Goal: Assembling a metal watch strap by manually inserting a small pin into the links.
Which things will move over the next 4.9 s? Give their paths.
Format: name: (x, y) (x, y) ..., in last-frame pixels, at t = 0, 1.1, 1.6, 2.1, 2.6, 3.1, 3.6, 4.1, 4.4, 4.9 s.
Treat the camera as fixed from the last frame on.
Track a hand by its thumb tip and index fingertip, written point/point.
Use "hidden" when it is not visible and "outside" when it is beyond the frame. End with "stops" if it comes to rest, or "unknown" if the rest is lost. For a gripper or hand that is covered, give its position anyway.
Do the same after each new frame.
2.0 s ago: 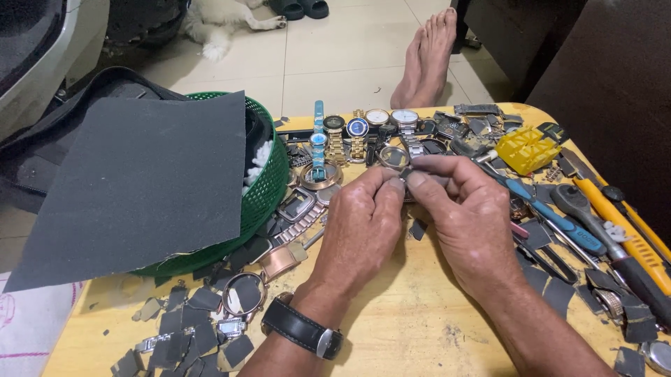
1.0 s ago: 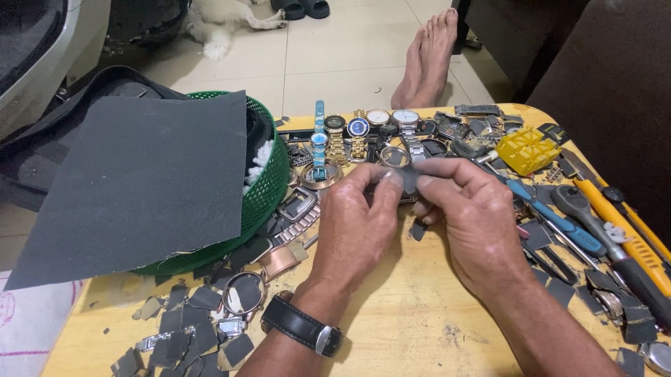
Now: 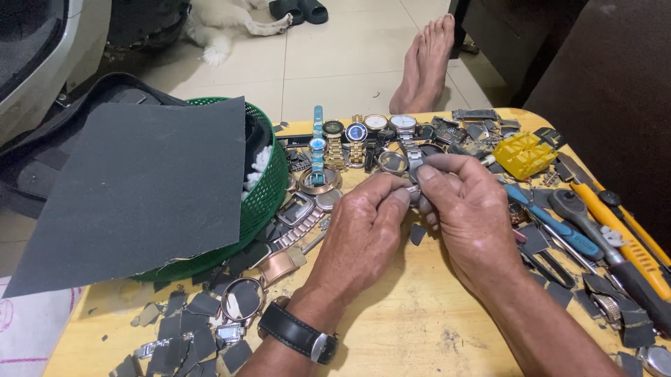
small dark sandpaper piece: (414, 176) (420, 185) (419, 191) (413, 185) (414, 179) (413, 180) (417, 178) (413, 183) stops
left hand: (394, 194)/(420, 200) (397, 189)/(420, 189) (398, 192)/(418, 191) (395, 195)/(415, 197) (405, 197)/(421, 205) (405, 197)/(418, 205) (400, 194)/(414, 197) (399, 195)/(416, 201) (401, 197)/(417, 202) (404, 207)/(418, 199)

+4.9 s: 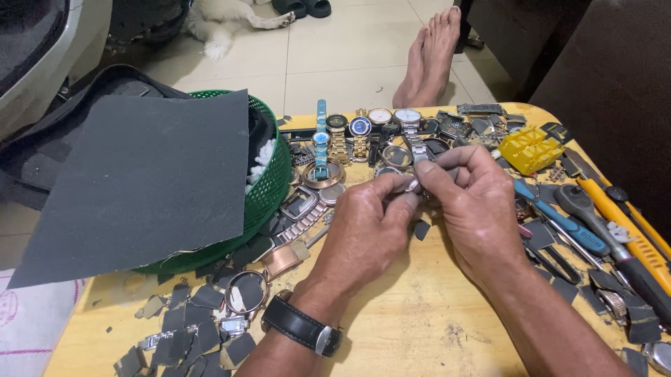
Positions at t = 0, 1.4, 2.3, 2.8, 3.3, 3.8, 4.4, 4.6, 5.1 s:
left hand: (408, 201)/(422, 193) (418, 199)/(429, 201) (408, 192)/(417, 191) (414, 191)/(423, 191) (412, 187)/(425, 187) (412, 184)/(420, 196) (411, 189)/(421, 198) (406, 184)/(418, 195) (412, 191)/(419, 203)
right hand: (425, 165)/(438, 160) (430, 166)/(425, 171) (420, 176)/(414, 167) (440, 159)/(434, 162) (427, 170)/(420, 171) (436, 164)/(432, 169) (431, 169)/(429, 153) (423, 173)/(419, 159) (428, 169)/(429, 151)

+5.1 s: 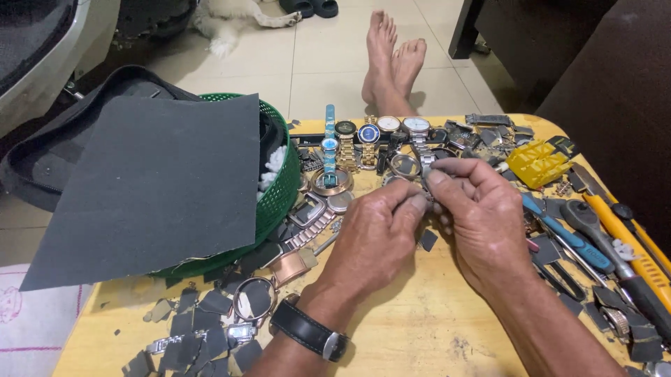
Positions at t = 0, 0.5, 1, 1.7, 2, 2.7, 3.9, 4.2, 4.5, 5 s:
left hand: (419, 204)/(426, 216) (425, 204)/(432, 218) (415, 186)/(437, 198) (420, 186)/(439, 201) (423, 196)/(434, 211) (420, 195)/(427, 215) (412, 194)/(430, 211) stops
right hand: (435, 183)/(437, 165) (441, 181)/(436, 168) (435, 173)/(432, 162) (438, 166)/(437, 165) (437, 179)/(436, 169) (437, 178)/(436, 167) (433, 187)/(434, 179) (438, 179)/(440, 166) (439, 182)/(436, 173) (441, 189)/(439, 176)

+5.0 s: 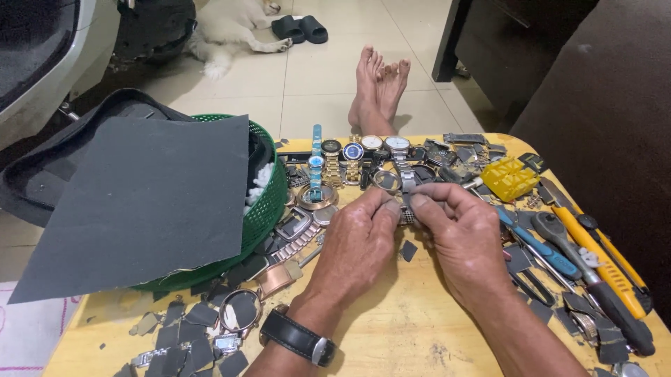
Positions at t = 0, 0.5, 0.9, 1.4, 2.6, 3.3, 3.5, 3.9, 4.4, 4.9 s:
right hand: (413, 202)/(412, 189) (416, 201)/(414, 188) (407, 202)/(405, 185) (408, 201)/(406, 187) (417, 190)/(415, 181) (421, 187)/(414, 185) (411, 188)/(406, 187) (416, 185)/(416, 181) (413, 190)/(405, 186) (408, 191)/(408, 181)

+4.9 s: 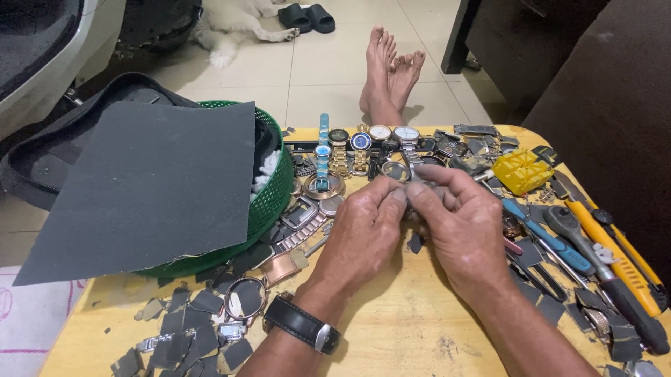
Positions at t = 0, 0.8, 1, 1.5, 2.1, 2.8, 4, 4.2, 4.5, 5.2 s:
small dark sandpaper piece: (407, 192) (414, 189) (414, 184) (424, 184) (418, 190) (420, 189) (412, 193) (411, 191) (417, 188) (417, 191)
left hand: (393, 192)/(414, 207) (394, 192)/(417, 204) (399, 196)/(417, 210) (398, 193)/(416, 208) (402, 207)/(424, 219) (401, 205)/(422, 219) (394, 196)/(416, 215) (395, 198)/(416, 218) (396, 199)/(418, 215) (399, 193)/(418, 214)
right hand: (416, 182)/(416, 171) (422, 180)/(419, 171) (422, 177)/(419, 172) (435, 174)/(429, 181) (422, 180)/(426, 177) (427, 178)/(428, 175) (421, 185)/(424, 179) (420, 186)/(422, 181) (426, 181)/(430, 174) (426, 183)/(430, 178)

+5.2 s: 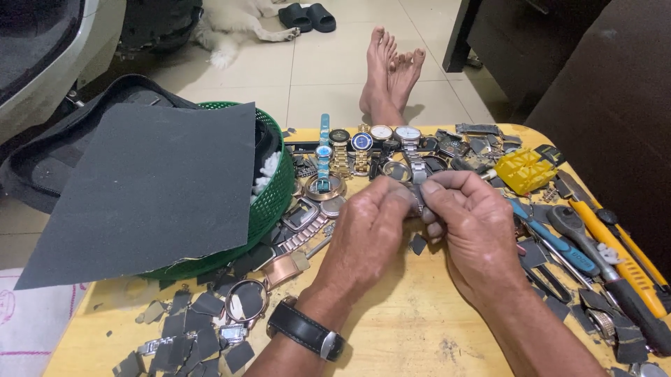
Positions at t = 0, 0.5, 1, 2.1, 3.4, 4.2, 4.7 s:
right hand: (427, 183)/(431, 179) (420, 184)/(427, 178) (426, 179)/(430, 177) (415, 183)/(411, 198) (426, 180)/(423, 176) (437, 168)/(435, 171) (428, 175)/(427, 168)

